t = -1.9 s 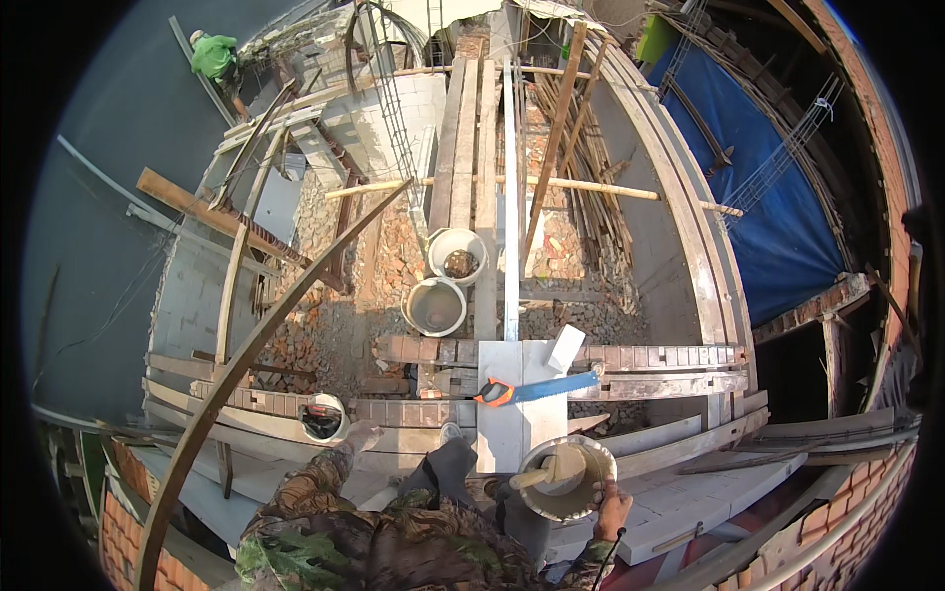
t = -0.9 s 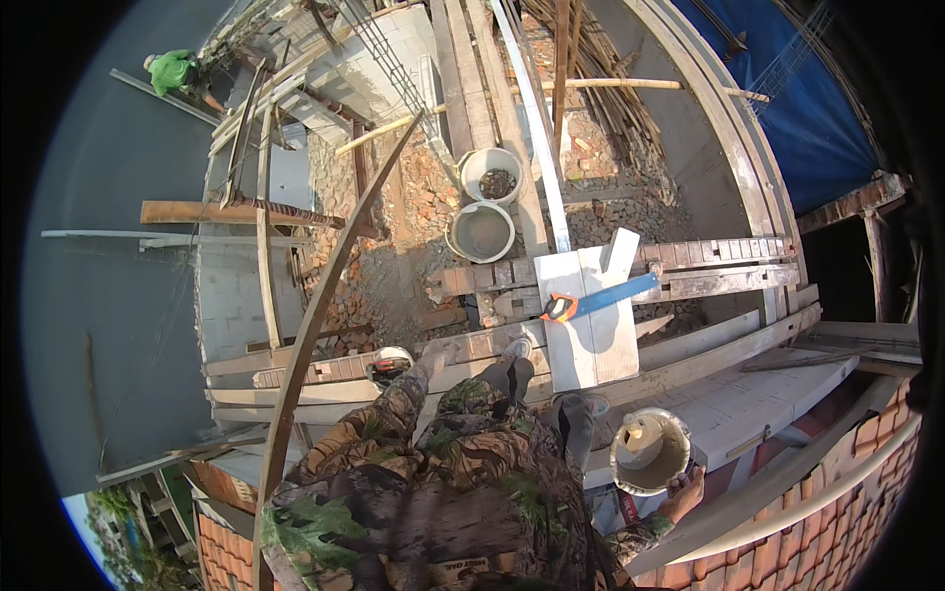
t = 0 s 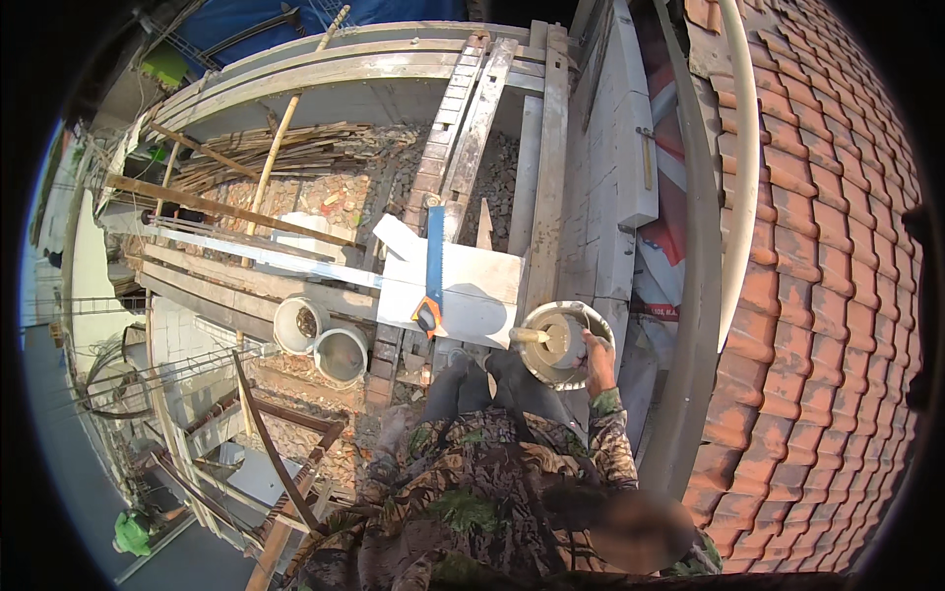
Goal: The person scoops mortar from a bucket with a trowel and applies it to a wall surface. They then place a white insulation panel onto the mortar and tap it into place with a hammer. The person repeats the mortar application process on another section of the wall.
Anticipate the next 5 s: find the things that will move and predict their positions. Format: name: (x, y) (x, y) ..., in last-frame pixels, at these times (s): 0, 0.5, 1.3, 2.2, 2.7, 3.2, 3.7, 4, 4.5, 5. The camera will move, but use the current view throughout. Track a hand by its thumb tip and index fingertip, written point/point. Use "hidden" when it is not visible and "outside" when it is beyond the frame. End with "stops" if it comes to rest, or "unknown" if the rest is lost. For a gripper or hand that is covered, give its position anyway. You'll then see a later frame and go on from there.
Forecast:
mortar bucket: (565, 344) (540, 334) (515, 298) (492, 293) (494, 280) stops
wooden-handled trowel: (542, 338) (542, 338) (542, 338) (494, 293) (493, 312) (490, 297) (488, 299) (495, 287) (494, 295) (492, 303)
left hand: (405, 403)/(410, 404) (454, 354)/(452, 354) (511, 310)/(499, 313) (482, 328)/(472, 320) (475, 291)/(470, 294) (478, 264)/(475, 262) (482, 254)/(481, 256) stops
right hand: (588, 330)/(582, 339) (562, 324)/(550, 328) (528, 306)/(529, 303) (510, 272)/(510, 256) (526, 292)/(527, 282) (518, 266)/(521, 263) (522, 274)/(517, 263) (525, 263)/(525, 254) (528, 257)/(525, 251) (523, 289)/(525, 284)

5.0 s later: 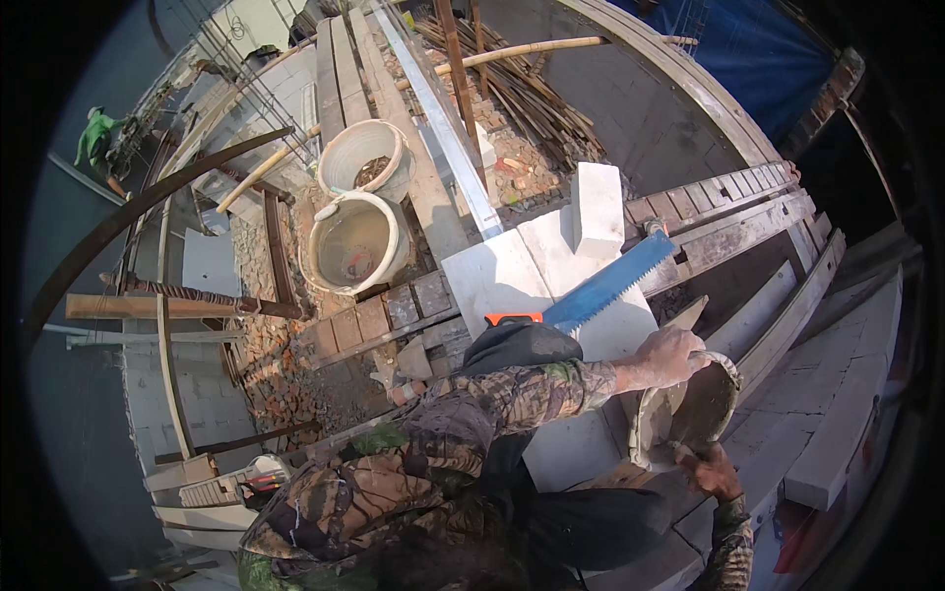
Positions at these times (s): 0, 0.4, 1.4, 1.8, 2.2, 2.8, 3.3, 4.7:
wooden-handled trowel: (684, 448) (671, 428) (701, 434) (700, 425) (683, 436) (718, 396) (676, 429) (725, 419)
right hand: (681, 458)/(682, 450) (682, 452)/(693, 445) (709, 445)/(716, 444) (702, 435)/(705, 432) (694, 448)/(703, 434) (718, 424)/(726, 417) (687, 449)/(694, 446) (707, 444)/(714, 441)

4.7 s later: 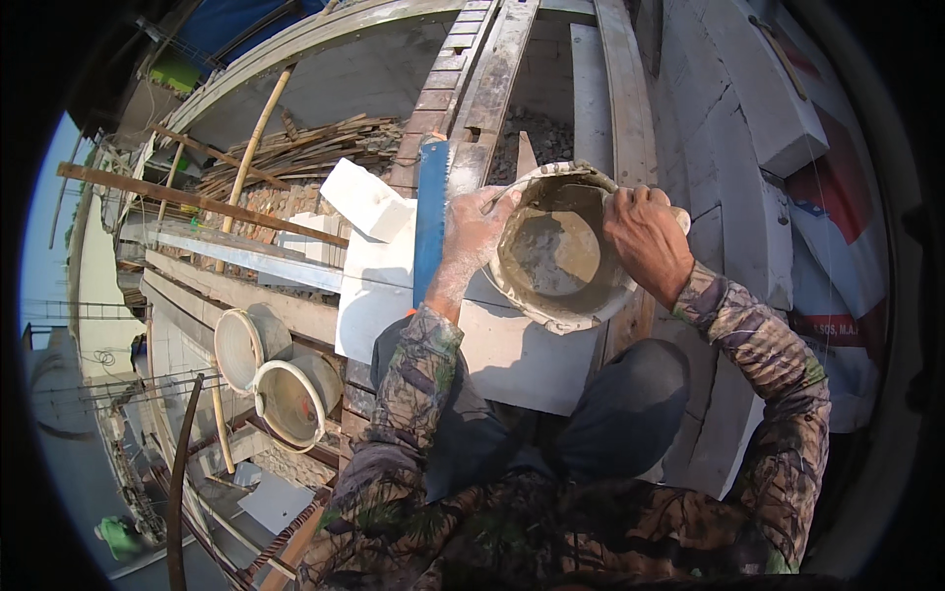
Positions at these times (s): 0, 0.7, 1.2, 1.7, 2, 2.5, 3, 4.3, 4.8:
wooden-handled trowel: (614, 205) (580, 269) (580, 267) (584, 281) (583, 272) (587, 273) (581, 261) (628, 216) (634, 260)
left hand: (519, 197)/(512, 194) (520, 198)/(513, 194) (518, 197)/(512, 195) (516, 196)/(508, 194) (514, 196)/(508, 195) (523, 198)/(517, 196) (519, 195)/(512, 194) (528, 196)/(520, 197) (539, 191)/(530, 193)
right hand: (627, 241)/(631, 231) (608, 282)/(618, 269) (610, 277)/(619, 271) (615, 289)/(626, 280) (625, 296)/(626, 285) (620, 282)/(625, 278) (619, 281)/(611, 261) (625, 232)/(621, 219) (637, 264)/(635, 250)

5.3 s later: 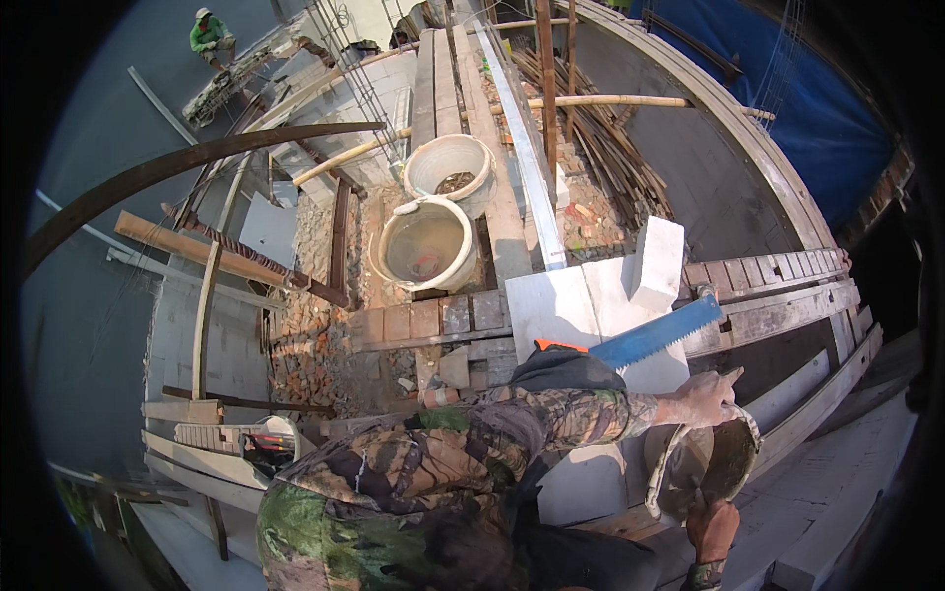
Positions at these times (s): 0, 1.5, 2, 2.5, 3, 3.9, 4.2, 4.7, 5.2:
mortar bucket: (703, 464) (698, 462) (683, 434) (669, 402) (679, 412) (696, 481) (695, 481) (687, 462) (687, 459)
wooden-handled trowel: (697, 496) (681, 489) (707, 585) outside outside (675, 513) (681, 512) outside outside
left hand: (731, 416)/(725, 412) (727, 410)/(723, 400) (708, 371)/(705, 368) (674, 341)/(670, 342) (674, 363)/(678, 357) (691, 439)/(709, 429) (691, 435)/(706, 429) (694, 410)/(707, 398) (691, 407)/(706, 397)
right hand: (699, 508)/(709, 498) (677, 529)/(672, 527) outside outside outside (676, 533)/(682, 532) (668, 550)/(664, 546) outside outside

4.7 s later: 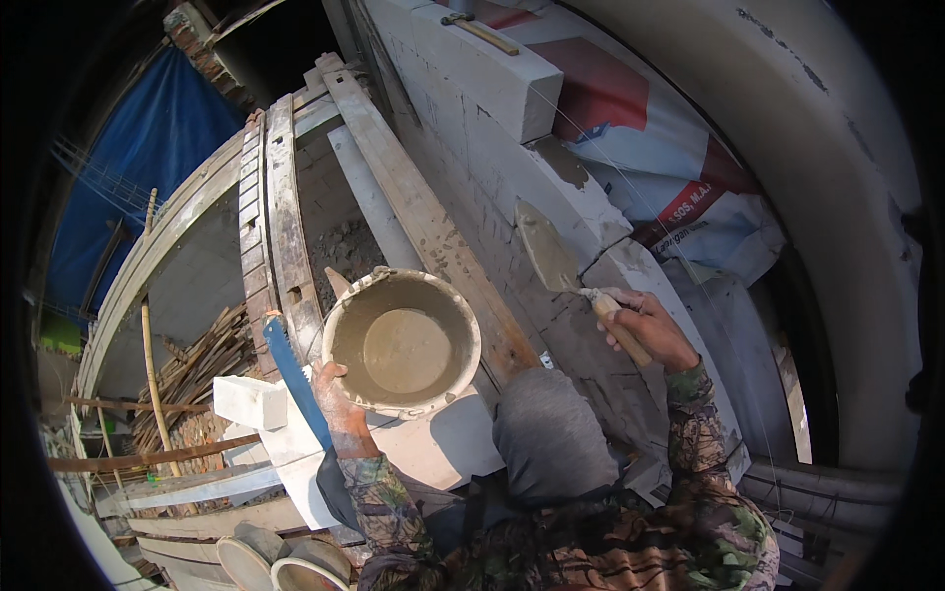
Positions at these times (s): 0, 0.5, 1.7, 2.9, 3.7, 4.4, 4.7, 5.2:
wooden-handled trowel: (569, 275) (603, 184) (618, 281) (531, 301) (654, 307) (656, 321) (479, 299) (462, 346)
left hand: (340, 367)/(332, 344) (337, 371)/(331, 346) (342, 362)/(335, 342) (351, 355)/(345, 332) (341, 358)/(338, 327) (346, 357)/(341, 332) (360, 354)/(353, 333) (372, 351)/(362, 320)
right hand: (606, 314)/(595, 302) (610, 216)/(617, 214) (626, 318)/(630, 309) (580, 341)/(571, 327) (649, 325)/(649, 332) (655, 352)/(661, 344) (539, 325)/(533, 304) (505, 350)/(510, 336)

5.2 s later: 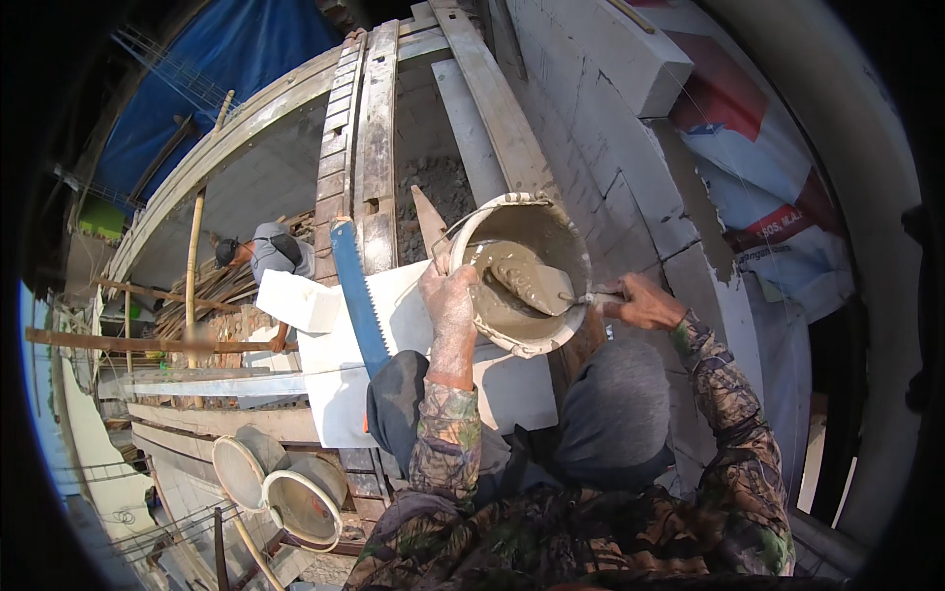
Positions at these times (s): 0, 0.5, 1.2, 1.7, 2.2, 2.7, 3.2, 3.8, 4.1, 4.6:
mortar bucket: (518, 275) (515, 274) (502, 271) (498, 271) (499, 271) (503, 272) (513, 274) (515, 275) (508, 272) (502, 271)
wooden-handled trowel: (555, 294) (549, 291) (758, 334) (740, 350) (717, 299) (734, 389) (588, 266) (562, 287) (722, 328) (739, 390)
left hand: (469, 274)/(464, 240) (460, 271)/(457, 259) (431, 270)/(428, 248) (428, 271)/(429, 248) (429, 272)/(426, 248) (433, 274)/(429, 250) (452, 272)/(448, 262) (453, 273)/(451, 254) (438, 272)/(432, 244) (432, 269)/(430, 249)
right hand: (599, 309)/(603, 297) (590, 317)/(588, 302) (750, 374)/(761, 358) (734, 378)/(736, 384) (721, 300)/(719, 311) (730, 404)/(728, 405) (644, 309)/(639, 281) (618, 318)/(612, 305) (732, 384)/(734, 368) (733, 423)/(738, 423)

